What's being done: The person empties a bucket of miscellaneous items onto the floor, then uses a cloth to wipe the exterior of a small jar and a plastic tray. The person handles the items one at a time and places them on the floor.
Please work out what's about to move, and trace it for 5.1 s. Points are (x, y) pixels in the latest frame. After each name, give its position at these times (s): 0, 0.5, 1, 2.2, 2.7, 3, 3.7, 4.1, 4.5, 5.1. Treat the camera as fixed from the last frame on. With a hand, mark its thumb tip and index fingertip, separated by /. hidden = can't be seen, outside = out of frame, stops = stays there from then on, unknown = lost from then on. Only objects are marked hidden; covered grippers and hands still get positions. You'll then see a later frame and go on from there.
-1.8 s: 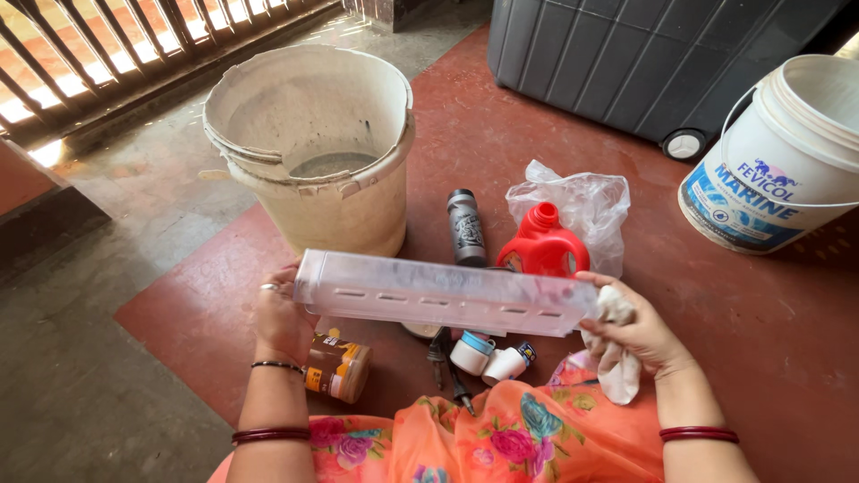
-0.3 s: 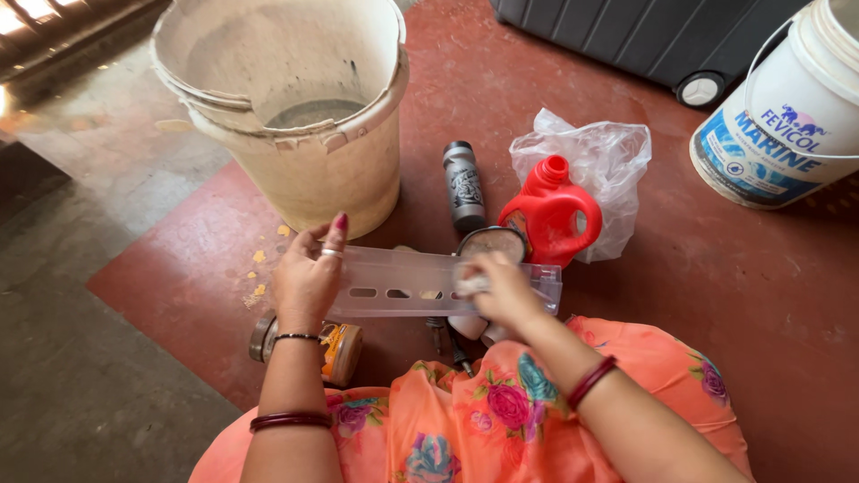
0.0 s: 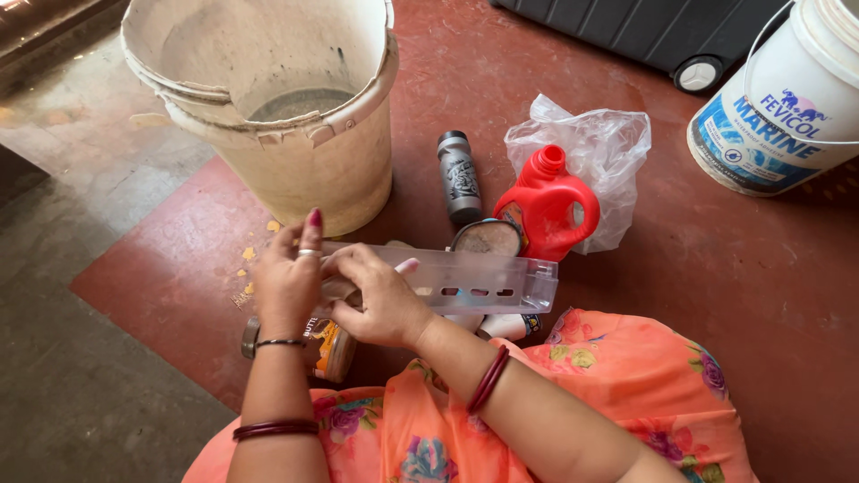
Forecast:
clear slotted plastic tray: (440, 279) (424, 283) (439, 283) (423, 279) (440, 277) (424, 277) (431, 279) (416, 276) (427, 275) (427, 274)
white cloth: (352, 295) (508, 292) (349, 283) (518, 280) (346, 277) (478, 271) (346, 268) (437, 302) (448, 299) (453, 287)
left hand: (319, 218)/(309, 228) (335, 215)/(323, 218) (310, 214)/(321, 217) (348, 218)/(326, 210) (334, 215)/(326, 209) (335, 213)/(324, 210) (294, 213)/(317, 202) (309, 211)/(318, 203) (302, 208)/(316, 202) (344, 221)/(316, 205)
right hand: (345, 305)/(330, 279) (509, 303)/(509, 289) (376, 303)/(359, 280) (515, 290)/(515, 267) (353, 285)/(348, 264) (481, 281)/(487, 257) (352, 283)/(345, 247) (456, 306)/(441, 297) (454, 300)/(446, 286) (471, 282)/(458, 269)

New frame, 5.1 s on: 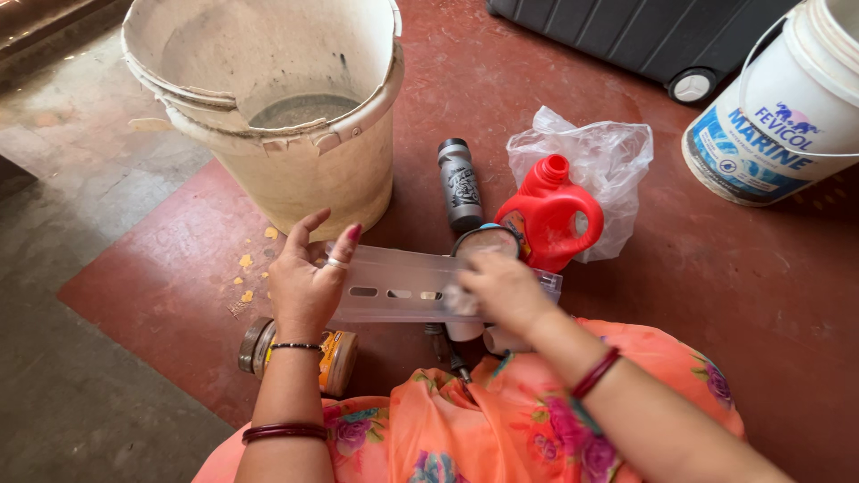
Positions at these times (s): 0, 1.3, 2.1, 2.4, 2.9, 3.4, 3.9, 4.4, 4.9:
white cloth: (460, 298) (510, 299) (402, 300) (485, 305) (362, 276) (501, 287) (352, 264) (360, 259) (443, 304)
left hand: (355, 232)/(326, 215) (354, 233)/(333, 220) (340, 226)/(338, 230) (341, 225)/(339, 230) (340, 225)/(338, 232) (338, 222)/(337, 231) (310, 222)/(338, 228) (310, 223)/(336, 223) (310, 219)/(334, 217)
right hand: (478, 294)/(465, 280) (519, 306)/(518, 288) (420, 310)/(411, 295) (488, 316)/(486, 295) (382, 290)/(374, 269) (493, 304)/(503, 276) (347, 290)/(353, 253) (380, 275)/(372, 246) (465, 316)/(451, 303)

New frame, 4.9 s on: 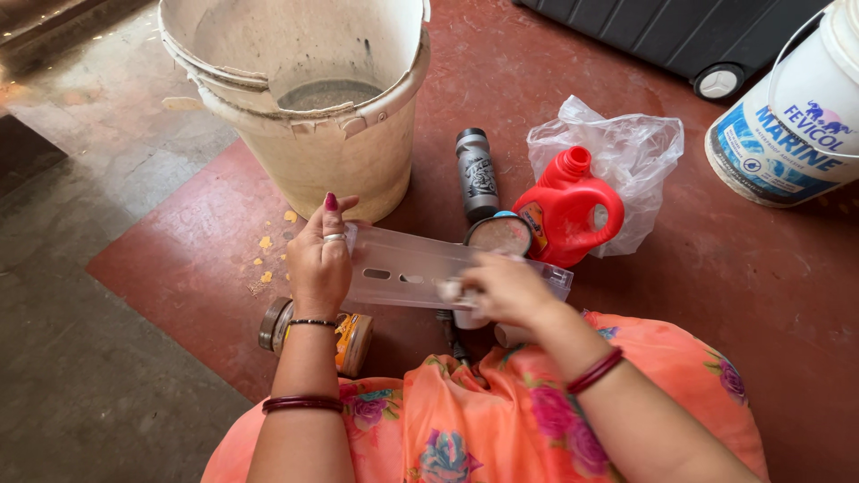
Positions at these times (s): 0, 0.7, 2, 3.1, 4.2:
clear slotted plastic tray: (452, 272) (470, 275) (457, 275) (470, 280) (457, 276)
white cloth: (458, 290) (374, 269) (495, 282) (386, 239) (526, 291)
right hand: (479, 302)/(466, 289) (394, 288)/(380, 260) (496, 297)/(497, 275) (388, 263)/(388, 216) (526, 304)/(526, 287)

